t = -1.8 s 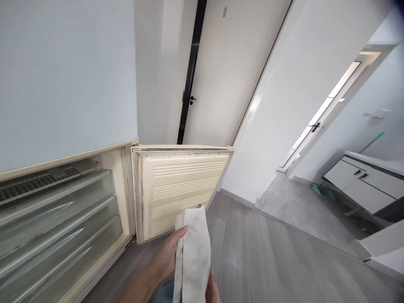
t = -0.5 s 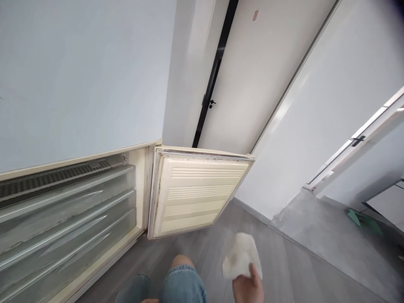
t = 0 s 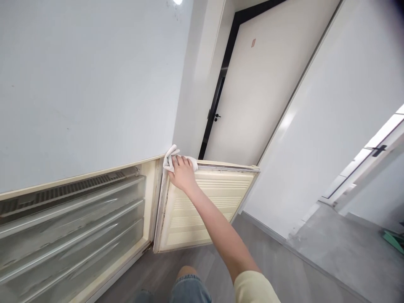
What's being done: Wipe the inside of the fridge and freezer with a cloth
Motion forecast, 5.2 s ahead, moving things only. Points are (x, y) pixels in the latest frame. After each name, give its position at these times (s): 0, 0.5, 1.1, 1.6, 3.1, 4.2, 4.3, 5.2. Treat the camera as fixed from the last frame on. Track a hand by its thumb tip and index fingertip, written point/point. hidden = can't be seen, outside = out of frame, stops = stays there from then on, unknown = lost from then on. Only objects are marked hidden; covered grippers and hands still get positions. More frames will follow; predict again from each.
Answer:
white cleaning cloth: (177, 159) (197, 161) (182, 177) (207, 178) (237, 194) (231, 200) (247, 202) (210, 197)
right hand: (172, 169)/(175, 157) (193, 170)/(193, 160) (174, 193)/(175, 176) (203, 189)/(203, 176) (223, 197)/(234, 188) (221, 207)/(227, 196) (237, 204)/(245, 196) (205, 203)/(206, 193)

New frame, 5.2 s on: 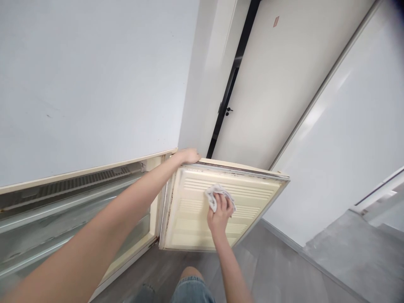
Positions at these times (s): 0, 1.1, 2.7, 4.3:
white cleaning cloth: (220, 198) (198, 186) (248, 211) (177, 227)
cream freezer door: (218, 205) (215, 205) (219, 200) (219, 195)
right hand: (214, 205)/(215, 194) (187, 197)/(189, 182) (236, 214)/(246, 208) (177, 225)/(183, 220)

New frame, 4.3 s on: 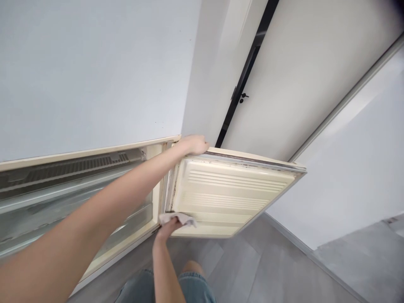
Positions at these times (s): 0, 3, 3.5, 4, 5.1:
white cleaning cloth: (179, 219) (225, 235) (246, 208) (226, 195) hidden
right hand: (180, 216)/(186, 212) (228, 217)/(226, 219) (238, 204)/(244, 202) (213, 199)/(228, 191) unknown

